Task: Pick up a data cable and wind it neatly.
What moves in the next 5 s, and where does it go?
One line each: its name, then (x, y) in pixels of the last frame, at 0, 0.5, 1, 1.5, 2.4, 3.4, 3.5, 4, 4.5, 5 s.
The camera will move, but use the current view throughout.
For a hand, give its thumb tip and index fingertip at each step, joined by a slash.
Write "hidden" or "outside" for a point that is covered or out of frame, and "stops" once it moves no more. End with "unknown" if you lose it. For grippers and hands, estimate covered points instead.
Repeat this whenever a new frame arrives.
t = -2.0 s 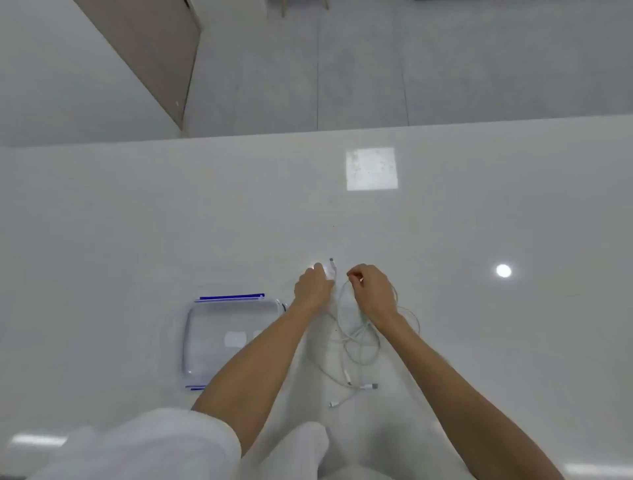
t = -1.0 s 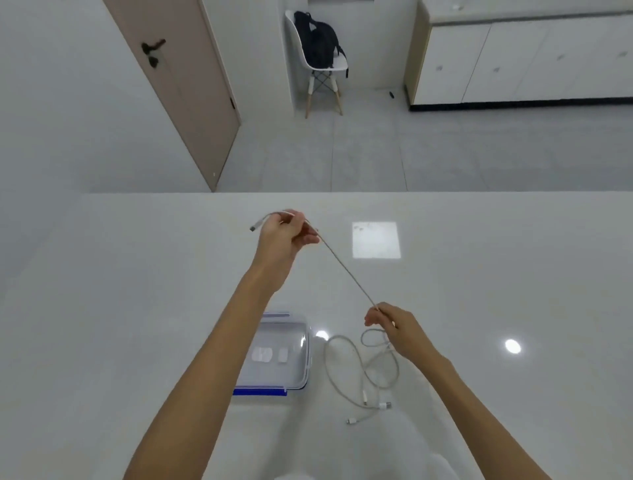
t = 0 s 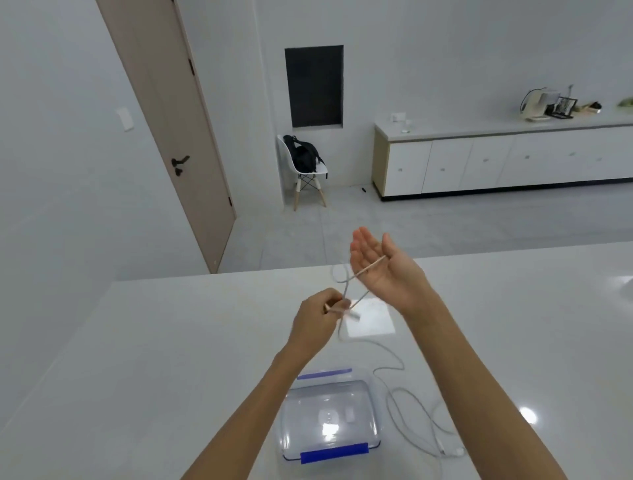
long white data cable: (348, 295) (346, 282) (339, 237) (306, 251) (260, 219) (350, 288) (316, 289) (342, 251) (285, 255) (317, 269)
left hand: (345, 301)/(346, 307) (280, 341)/(304, 285) (299, 296)/(300, 209) (317, 233)/(324, 251) (249, 154)/(258, 165) (300, 242)/(314, 247) (314, 238)/(322, 246) (313, 248)/(319, 264) (289, 198)/(299, 159) (311, 248)/(307, 269)
right hand: (381, 233)/(357, 229) (311, 253)/(310, 269) (299, 188)/(297, 192) (303, 154)/(301, 167) (270, 277)/(272, 251) (371, 239)/(371, 248) (358, 218)/(349, 224) (320, 199)/(313, 210) (281, 246)/(279, 273) (298, 238)/(294, 249)

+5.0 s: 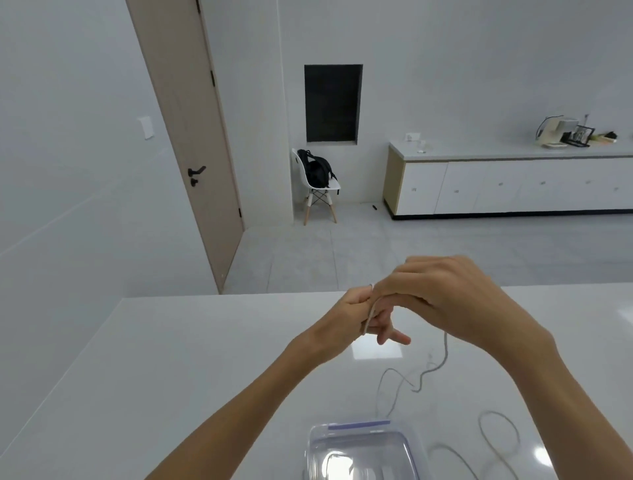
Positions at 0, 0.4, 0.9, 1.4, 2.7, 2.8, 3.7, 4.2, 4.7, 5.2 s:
long white data cable: (405, 332) (383, 318) (350, 327) (393, 319) (378, 300) (361, 287) (393, 338) (390, 325) (390, 347) (397, 347)
left hand: (390, 301)/(386, 327) (382, 267)/(390, 304) (355, 298)/(364, 294) (392, 288)/(412, 331) (366, 255)/(393, 287) (366, 260)/(378, 272) (388, 291)/(404, 329) (399, 279)/(409, 314) (374, 283)/(431, 347) (424, 346)/(427, 369)
right hand: (386, 293)/(378, 304) (373, 265)/(373, 269) (358, 362)/(362, 365) (389, 276)/(389, 273) (358, 312)/(363, 329) (353, 341)/(341, 362) (429, 315)/(414, 320) (376, 317)/(379, 333) (397, 332)/(397, 343) (388, 310)/(394, 296)

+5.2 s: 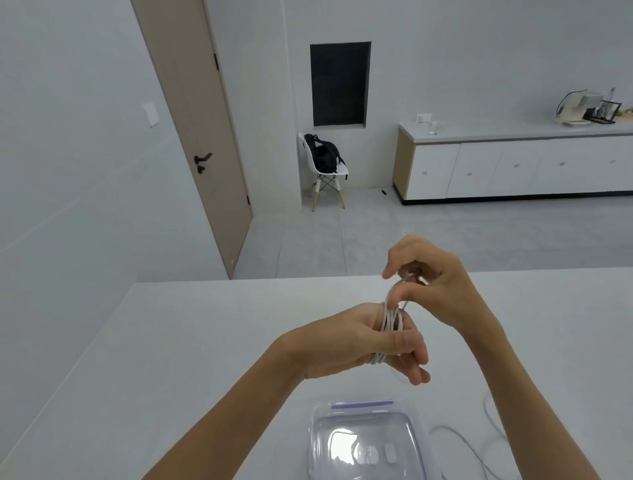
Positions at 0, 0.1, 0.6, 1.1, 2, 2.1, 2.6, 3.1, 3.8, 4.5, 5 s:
long white data cable: (390, 327) (387, 322) (333, 296) (355, 293) (372, 310) (346, 279) (390, 318) (386, 350) (373, 342) (354, 328) (369, 337)
left hand: (417, 326)/(419, 348) (415, 329)/(427, 344) (352, 288)/(363, 291) (362, 254)/(366, 262) (378, 266)/(401, 297) (333, 240)/(357, 254) (377, 271)/(426, 310) (381, 290)/(420, 348) (372, 285)/(402, 340) (354, 294)/(363, 297) (375, 300)/(384, 306)
right hand: (382, 290)/(388, 276) (373, 288)/(381, 287) (371, 347)/(359, 344) (416, 316)/(405, 319) (362, 325)/(366, 342) (363, 336)/(353, 347) (408, 281)/(394, 287) (385, 279)/(390, 277) (363, 340)/(363, 338) (374, 385)/(357, 378) (394, 375)/(391, 376)

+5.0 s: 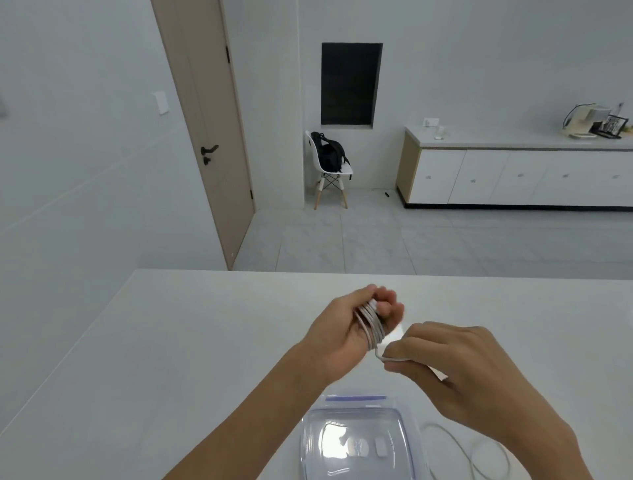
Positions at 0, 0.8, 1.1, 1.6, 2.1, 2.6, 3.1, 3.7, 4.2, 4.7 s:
long white data cable: (370, 325) (341, 297) (351, 301) (404, 350) (393, 374) (366, 330) (379, 360) (387, 364) (390, 385) (405, 389)
left hand: (377, 291)/(385, 296) (341, 269)/(333, 259) (350, 267)/(349, 267) (396, 286)/(444, 371) (413, 338)/(407, 399) (379, 306)/(356, 347) (425, 335)/(388, 371) (434, 353)/(421, 389) (424, 367)/(410, 419) (429, 364)/(415, 411)
right hand: (393, 360)/(389, 362) (403, 355)/(390, 352) (397, 342)/(390, 343) (407, 293)/(408, 297) (453, 304)/(408, 316) (393, 340)/(369, 320) (403, 359)/(393, 350) (412, 368)/(406, 356) (415, 394)/(404, 381) (419, 392)/(410, 392)

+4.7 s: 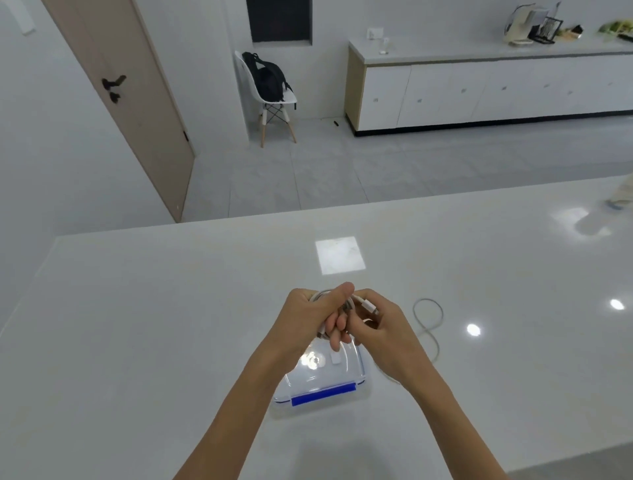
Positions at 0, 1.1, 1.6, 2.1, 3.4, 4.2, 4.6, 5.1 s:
long white data cable: (331, 309) (380, 270) (362, 274) (363, 285) (364, 264) (356, 268) stops
left hand: (351, 283)/(338, 326) (376, 240)/(365, 283) (357, 245)/(350, 281) (363, 246)/(361, 283) (353, 252)/(350, 259) (334, 247)/(342, 251) (331, 250)/(348, 247) (328, 247)/(345, 243)
right hand: (346, 309)/(338, 310) (384, 253)/(373, 235) (378, 257)/(390, 208) (364, 266)/(346, 236) (372, 253)/(363, 241) (361, 257)/(350, 254) (362, 266)/(349, 266) (362, 258)/(349, 239)

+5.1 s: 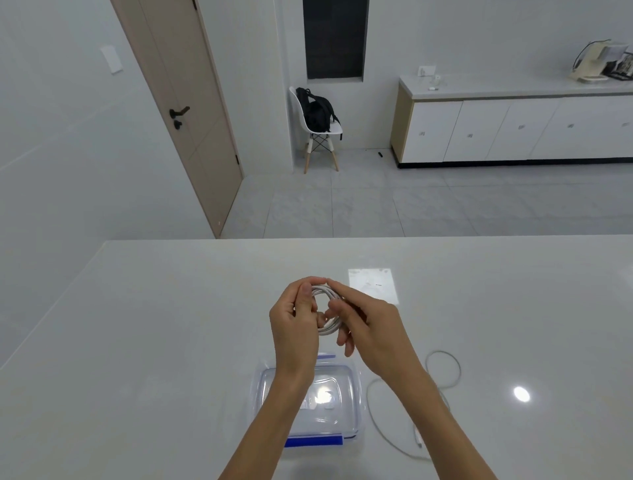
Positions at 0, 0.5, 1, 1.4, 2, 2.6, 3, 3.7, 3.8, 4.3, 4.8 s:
long white data cable: (325, 310) (337, 310) (332, 313) (331, 315) (324, 307) (346, 304) (353, 315) (336, 315) (331, 313) (313, 302) (334, 318)
left hand: (302, 283)/(322, 281) (315, 279)/(340, 284) (307, 286)/(331, 286) (312, 292)/(330, 288) (315, 292)/(317, 282) (323, 283)/(340, 287) (331, 290)/(352, 301) (318, 298)/(329, 288) (309, 295)/(319, 288) (289, 284)/(305, 284) (319, 299)/(332, 293)
right hand: (337, 299)/(326, 278) (354, 299)/(346, 296) (340, 305)/(326, 304) (333, 305)/(313, 322) (332, 329)/(334, 312) (375, 325)/(365, 333) (372, 314)/(365, 305) (349, 320)/(351, 291) (350, 319)/(338, 300) (340, 338)/(327, 324) (340, 309)/(332, 300)

